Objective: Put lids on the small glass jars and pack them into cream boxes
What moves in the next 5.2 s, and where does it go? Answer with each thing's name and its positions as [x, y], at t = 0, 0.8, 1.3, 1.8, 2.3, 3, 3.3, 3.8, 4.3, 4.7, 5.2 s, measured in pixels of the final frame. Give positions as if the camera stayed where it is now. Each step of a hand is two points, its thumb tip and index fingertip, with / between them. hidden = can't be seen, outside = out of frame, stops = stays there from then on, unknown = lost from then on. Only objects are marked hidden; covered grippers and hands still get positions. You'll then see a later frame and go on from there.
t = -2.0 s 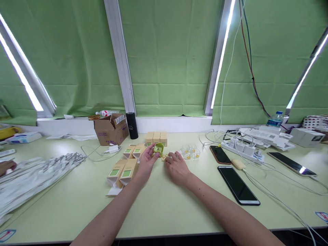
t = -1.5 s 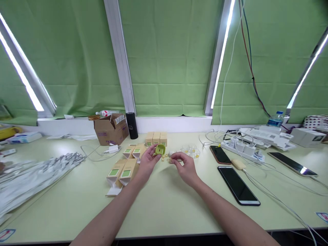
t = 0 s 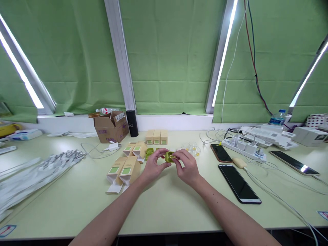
left hand: [171, 163]/[169, 152] [171, 165]/[170, 154] [171, 166]/[171, 154] [169, 161]/[167, 151] [165, 155]/[165, 152] [166, 156]/[166, 158] [167, 156]/[166, 159] [168, 155]/[166, 158] [166, 155]/[165, 158] [163, 153]/[163, 155] [167, 159]/[167, 149]
right hand: [176, 159]/[171, 157] [176, 159]/[172, 160] [174, 159]/[172, 162] [174, 162]/[170, 150] [175, 160]/[172, 150] [174, 162]/[171, 152] [174, 162]/[170, 152] [174, 161]/[171, 152] [174, 160]/[172, 151] stops

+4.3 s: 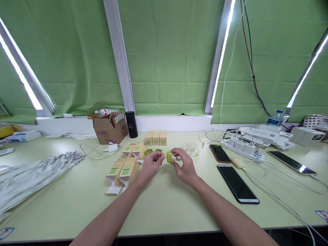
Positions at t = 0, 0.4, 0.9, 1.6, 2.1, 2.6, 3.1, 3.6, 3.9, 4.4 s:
left hand: [166, 156]/[164, 159] [163, 154]/[163, 156] [166, 160]/[166, 150] [167, 160]/[168, 151] [166, 161]/[169, 152] [166, 160]/[168, 151] [166, 160]/[169, 150] [166, 160]/[168, 150] [166, 160]/[169, 150] [164, 154]/[165, 155]
right hand: [174, 161]/[171, 152] [175, 161]/[172, 151] [174, 161]/[171, 150] [173, 162]/[167, 157] [173, 162]/[167, 157] [173, 162]/[166, 157] [173, 162]/[167, 158] [173, 162]/[166, 158] [173, 162]/[166, 155] [173, 162]/[171, 149]

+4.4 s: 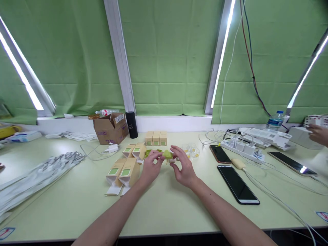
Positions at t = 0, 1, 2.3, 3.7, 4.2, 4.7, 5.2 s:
green square lid: [167, 155] [170, 158] [162, 151] [164, 154] [166, 156] stops
left hand: [164, 155]/[166, 156] [169, 164]/[171, 152] [163, 155]/[160, 145] [164, 155]/[163, 149] [167, 157]/[166, 151] [168, 158]/[166, 154] [169, 162]/[168, 150]
right hand: [173, 163]/[171, 150] [172, 159]/[169, 153] [174, 157]/[172, 154] [172, 154]/[171, 150] [170, 156]/[168, 152] stops

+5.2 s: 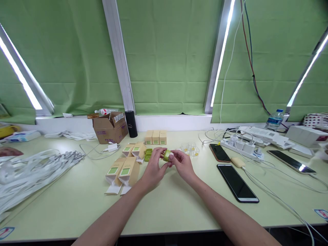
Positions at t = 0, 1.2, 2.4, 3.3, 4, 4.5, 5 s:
green square lid: [167, 156] [165, 157] [164, 155] [165, 156] [169, 157] [164, 151] [161, 149]
small white insert: [171, 157] [169, 159] [168, 158] [168, 156] hidden hidden [164, 152]
left hand: [169, 161]/[168, 149] [168, 158]/[170, 150] [170, 158]/[169, 150] [168, 156]/[169, 149] [165, 161]/[171, 153] [165, 155]/[163, 148] [162, 150]/[162, 150]
right hand: [170, 155]/[169, 153] [171, 161]/[166, 154] [171, 161]/[166, 150] [170, 161]/[169, 149] [173, 150]/[172, 155] [176, 151]/[174, 154] [193, 154]/[188, 154]

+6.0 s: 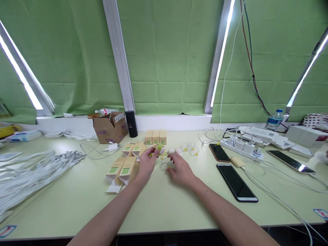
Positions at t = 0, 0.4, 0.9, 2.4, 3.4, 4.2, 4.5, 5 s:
green square lid: [159, 148] [159, 147] [158, 147] [166, 153] stops
small white insert: [162, 150] [162, 150] [161, 150] [169, 156] hidden hidden hidden hidden
small clear glass jar: [165, 165] [166, 163] [174, 153] [171, 158] [171, 159] [171, 158] stops
left hand: [160, 148]/[159, 148] [160, 148]/[159, 148] [158, 147]/[157, 147] [166, 154]/[165, 153] [168, 156]/[166, 154] [168, 156]/[163, 151] [166, 153]/[163, 152] [165, 153]/[163, 153]
right hand: [169, 170]/[167, 158] [166, 168]/[168, 159] [175, 155]/[175, 150] [165, 165]/[172, 153] [164, 166]/[171, 153] [165, 163]/[172, 151] [168, 160]/[170, 148] [167, 161]/[169, 150]

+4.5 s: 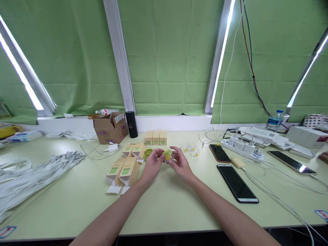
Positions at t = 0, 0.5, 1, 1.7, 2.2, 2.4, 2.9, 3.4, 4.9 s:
green square lid: [167, 154] [167, 155] [168, 155] [173, 150] [166, 156] [166, 156] [168, 162] stops
small clear glass jar: [170, 156] [169, 157] [171, 157] [175, 154] [170, 159] [170, 160] [168, 168] stops
open cream box with green label: [128, 169] [128, 169] [128, 169] [128, 169] [128, 169] [128, 169] [128, 169] [128, 169] [139, 164]
left hand: [167, 154]/[164, 152] [165, 153]/[163, 154] [167, 155]/[164, 155] [162, 154]/[162, 157] [170, 158]/[165, 152] [169, 159]/[166, 153] [169, 168]/[169, 159] [168, 170]/[170, 161] [138, 174]/[138, 162]
right hand: [168, 161]/[170, 149] [168, 161]/[169, 150] [165, 165]/[168, 150] [179, 150]/[177, 150] [168, 164]/[171, 149] [172, 165]/[172, 149] [179, 160]/[178, 149] [179, 160]/[177, 149] [176, 157]/[175, 149]

